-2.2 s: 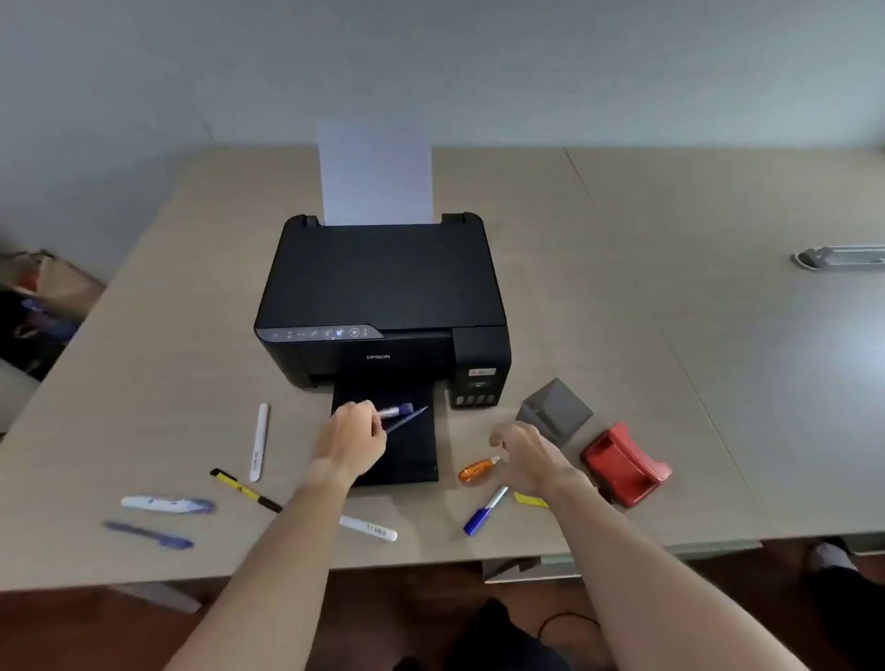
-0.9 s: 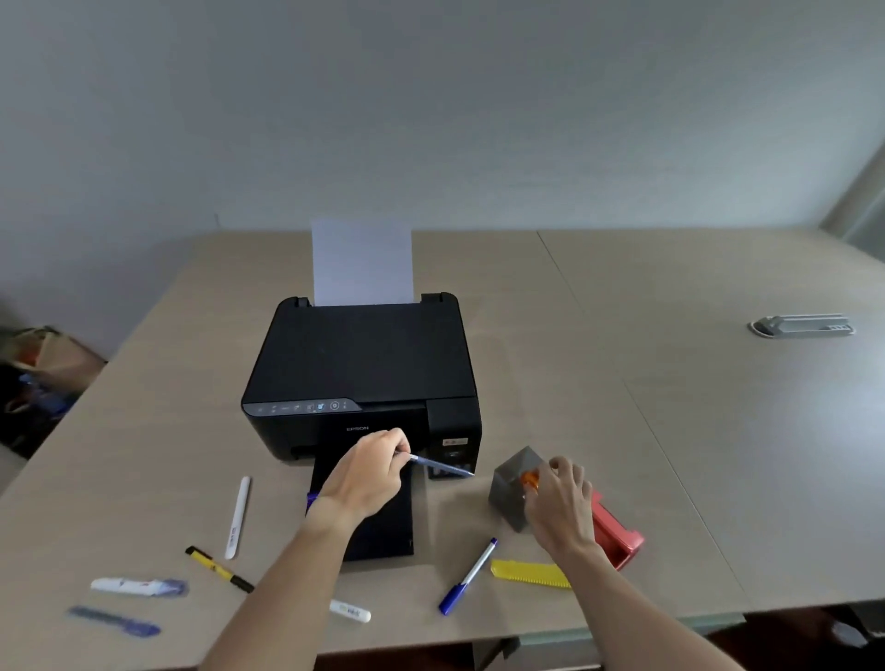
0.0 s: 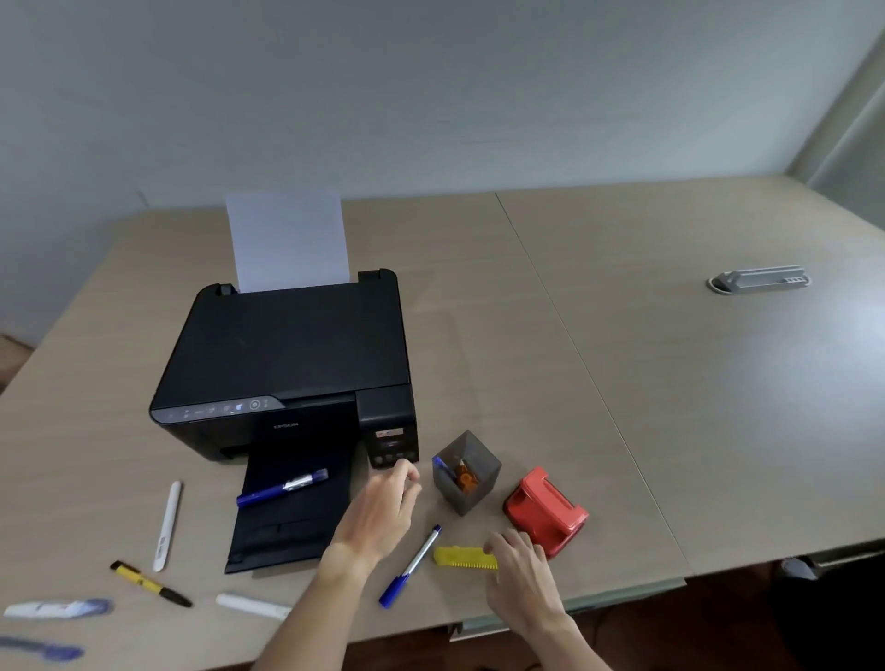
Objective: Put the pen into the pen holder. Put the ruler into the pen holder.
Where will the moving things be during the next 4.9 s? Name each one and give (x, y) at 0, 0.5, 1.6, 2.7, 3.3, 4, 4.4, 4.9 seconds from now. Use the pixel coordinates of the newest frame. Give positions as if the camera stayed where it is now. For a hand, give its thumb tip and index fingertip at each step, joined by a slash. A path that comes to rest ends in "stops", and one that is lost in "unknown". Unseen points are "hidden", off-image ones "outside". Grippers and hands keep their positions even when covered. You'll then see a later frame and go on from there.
silver marker with blue cap: (409, 566) (452, 488) (628, 472) (824, 410) stops
yellow ruler: (467, 558) (511, 496) (691, 479) (803, 428) stops
blue whiteboard marker: (282, 487) (282, 487) (282, 487) (648, 312) (549, 271) (386, 372) (321, 483) (428, 472)
white highlighter with yellow end: (256, 606) (256, 606) (256, 606) (579, 419) (510, 395) (314, 428) (283, 494) (407, 488)
left hand: (417, 479)/(417, 481) (447, 498)/(437, 484) (627, 463)/(619, 470) (534, 411)/(539, 398) (481, 395)/(480, 380) (319, 416)/(313, 376) (281, 475)/(283, 454) (364, 475)/(379, 458)
right hand: (496, 569)/(484, 549) (532, 508)/(514, 481) (668, 492)/(673, 476) (629, 365)/(624, 331) (552, 302)/(549, 295) (412, 358)/(410, 361) (345, 473)/(346, 475) (405, 411)/(395, 420)

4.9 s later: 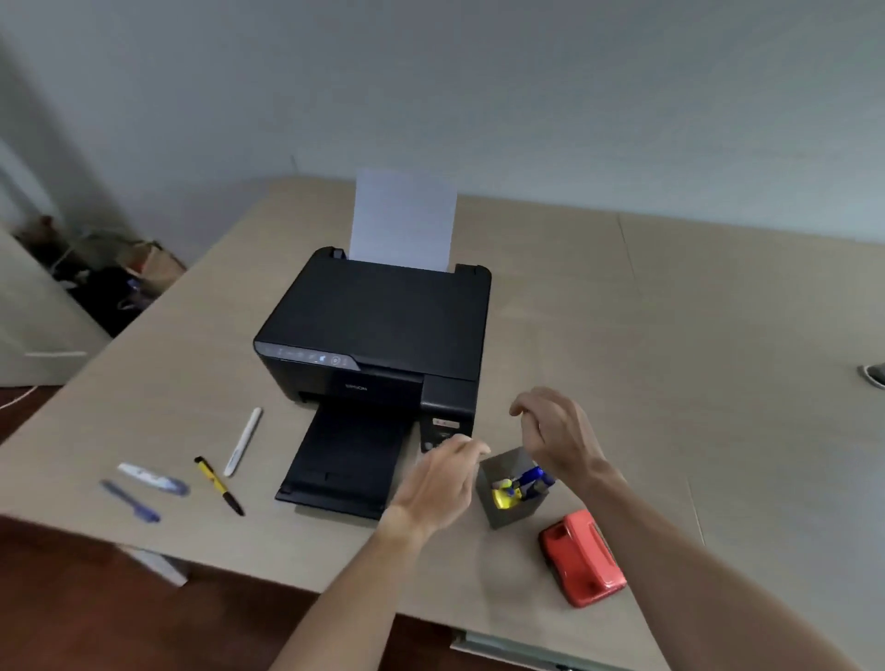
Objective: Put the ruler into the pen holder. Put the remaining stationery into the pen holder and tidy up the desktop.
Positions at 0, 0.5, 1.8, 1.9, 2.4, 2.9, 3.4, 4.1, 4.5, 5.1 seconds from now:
white highlighter with pink end: (243, 441) (243, 441) (563, 428) (517, 422) (409, 375) (315, 394) hidden hidden hidden (151, 258)
yellow and black pen: (219, 486) (219, 486) (492, 455) (444, 437) (380, 416) (323, 398) hidden hidden hidden hidden
white and blue correction pen: (153, 479) (153, 479) (153, 479) (153, 479) (153, 479) (153, 479) (153, 479) (153, 479) (663, 455) (537, 393)
translucent blue capped pen: (130, 501) (130, 501) (130, 501) (130, 501) (130, 501) (130, 501) (130, 501) (632, 496) (711, 515) (521, 433)
left hand: (471, 453)/(486, 444) (590, 497)/(591, 507) (516, 470)/(518, 465) (466, 458)/(472, 442) (354, 393)/(358, 347) (315, 385)/(321, 376) (394, 384)/(398, 398) (615, 464)/(601, 442) (676, 458)/(674, 450) (527, 415)/(522, 420)
right hand: (536, 415)/(520, 418) (700, 523)/(685, 526) (574, 431)/(577, 404) (536, 414)/(529, 396) (408, 367)/(404, 340) (355, 384)/(347, 389) (473, 386)/(476, 398) (722, 501)/(722, 507) (750, 501)/(749, 499) (609, 397)/(598, 405)

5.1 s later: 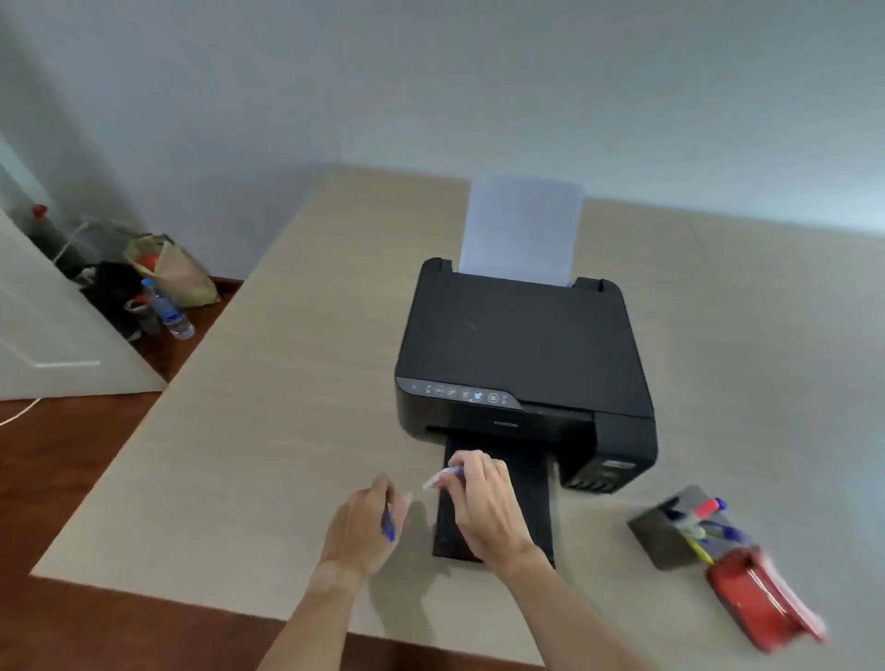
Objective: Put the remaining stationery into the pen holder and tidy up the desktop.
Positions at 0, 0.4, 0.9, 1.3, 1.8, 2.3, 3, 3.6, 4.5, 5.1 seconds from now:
white and blue correction pen: (444, 476) (255, 458) (197, 497) (216, 486) (431, 515) hidden hidden hidden hidden hidden
translucent blue capped pen: (387, 520) (149, 509) (113, 516) (172, 494) hidden hidden hidden hidden hidden hidden
gray square pen holder: (678, 528) (678, 528) (678, 528) (678, 528) (413, 534) (541, 539) (569, 526) (550, 501) (598, 462) (599, 407)
red hole punch: (762, 598) (762, 598) (762, 598) (762, 598) (762, 598) (590, 649) outside (618, 616) (629, 482) (628, 427)
left hand: (397, 501)/(393, 507) (182, 495)/(180, 509) (132, 502)/(139, 493) (190, 486)/(202, 481) (416, 562)/(416, 489) (531, 555)/(526, 510) (553, 512)/(547, 485) (529, 483)/(530, 468) (577, 442)/(588, 434) (583, 417)/(599, 382)
right hand: (450, 470)/(448, 480) (264, 438)/(267, 446) (194, 498)/(197, 504) (212, 482)/(220, 490) (427, 512)/(429, 503) (580, 632)/(588, 598) outside (608, 657)/(610, 608) (642, 489)/(630, 460) (632, 460)/(636, 432)

